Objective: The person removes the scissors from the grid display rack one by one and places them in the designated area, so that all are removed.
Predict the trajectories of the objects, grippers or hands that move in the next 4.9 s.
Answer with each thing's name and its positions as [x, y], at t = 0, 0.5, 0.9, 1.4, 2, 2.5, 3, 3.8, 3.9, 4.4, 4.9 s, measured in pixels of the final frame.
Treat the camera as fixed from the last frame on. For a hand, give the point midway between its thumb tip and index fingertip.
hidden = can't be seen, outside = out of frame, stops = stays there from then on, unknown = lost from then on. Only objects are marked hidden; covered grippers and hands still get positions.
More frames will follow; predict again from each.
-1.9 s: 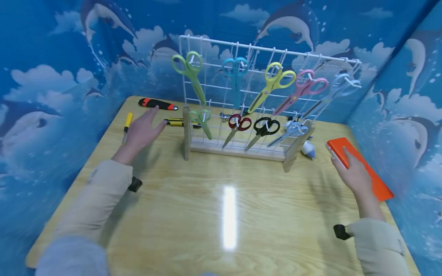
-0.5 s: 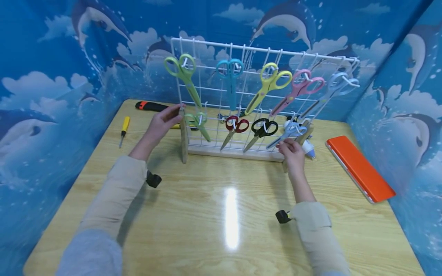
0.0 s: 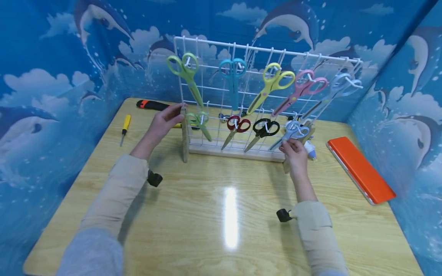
small light blue scissors: [289, 134] [296, 143] [280, 161] [225, 182] [187, 199] [183, 198] stops
left hand: [183, 109] [183, 109] [183, 109] [183, 109] [183, 109] [183, 109] [183, 109] [183, 110] [183, 109] [182, 107] [182, 100]
right hand: [285, 142] [291, 151] [276, 169] [223, 191] [186, 206] [183, 207] [183, 208] [245, 159] [253, 154] [263, 143] [262, 142]

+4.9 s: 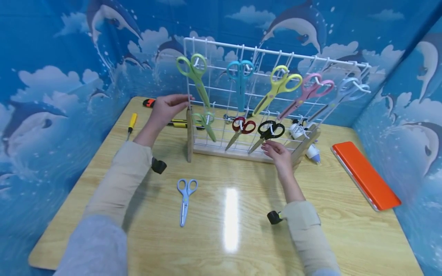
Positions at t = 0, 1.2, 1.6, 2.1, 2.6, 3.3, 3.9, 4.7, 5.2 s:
black-handled scissors: [264, 136] [267, 148] [243, 174] [216, 192] [212, 197] stops
right hand: [266, 144] [264, 155] [241, 179] [215, 197] [211, 202] [212, 203] [232, 161] [236, 137] [236, 139]

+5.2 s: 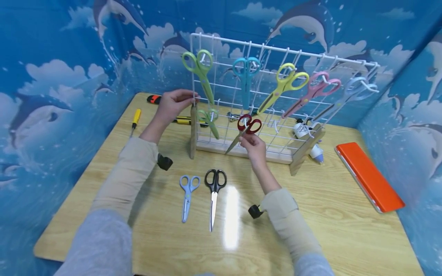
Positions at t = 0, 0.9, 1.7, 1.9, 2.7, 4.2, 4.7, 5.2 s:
red-handled scissors: [243, 132] [247, 165] [237, 193] [236, 193] [230, 194] stops
right hand: [240, 137] [246, 169] [237, 197] [235, 197] [232, 199] [218, 135] [212, 126] [209, 129]

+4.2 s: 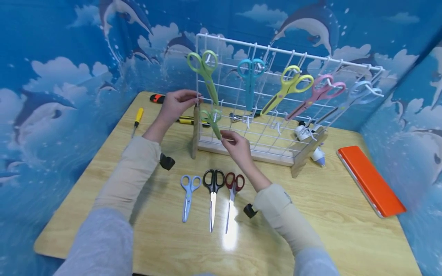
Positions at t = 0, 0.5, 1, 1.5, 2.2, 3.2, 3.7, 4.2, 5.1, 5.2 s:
small light green scissors: [213, 123] [214, 124] [210, 126] [211, 139] [247, 176] [254, 196] stops
right hand: [220, 135] [214, 126] [212, 129] [214, 143] [246, 180] [254, 199] [256, 198] [305, 150] [344, 109] [345, 109]

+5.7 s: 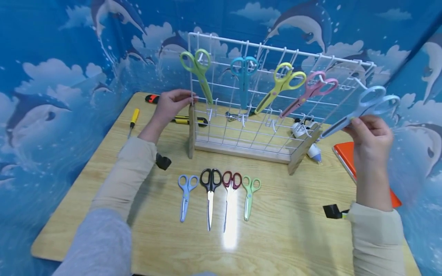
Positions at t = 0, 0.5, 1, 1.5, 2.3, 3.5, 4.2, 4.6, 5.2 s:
larger light blue scissors: [362, 111] [309, 165] [275, 197] [270, 197] stops
pink scissors: [309, 94] [309, 94] [309, 94] [309, 94] [309, 94] [323, 109] [294, 185] [292, 200] [288, 202]
right hand: [354, 119] [311, 172] [276, 200] [271, 201] [311, 116] [318, 113] [297, 188] [293, 203] [293, 202]

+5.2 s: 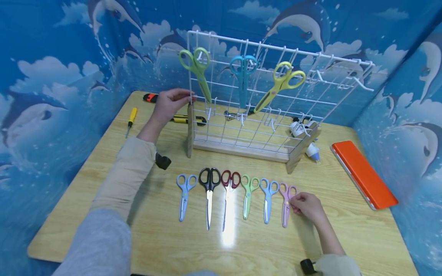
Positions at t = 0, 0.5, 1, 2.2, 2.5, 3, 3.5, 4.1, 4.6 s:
yellow scissors: [279, 86] [279, 86] [279, 87] [306, 102] [324, 139] [319, 190] [311, 204] [305, 202] [305, 203]
right hand: [291, 201] [291, 142] [276, 100] [301, 110] [321, 145] [320, 194] [311, 206] [310, 202] [285, 137]

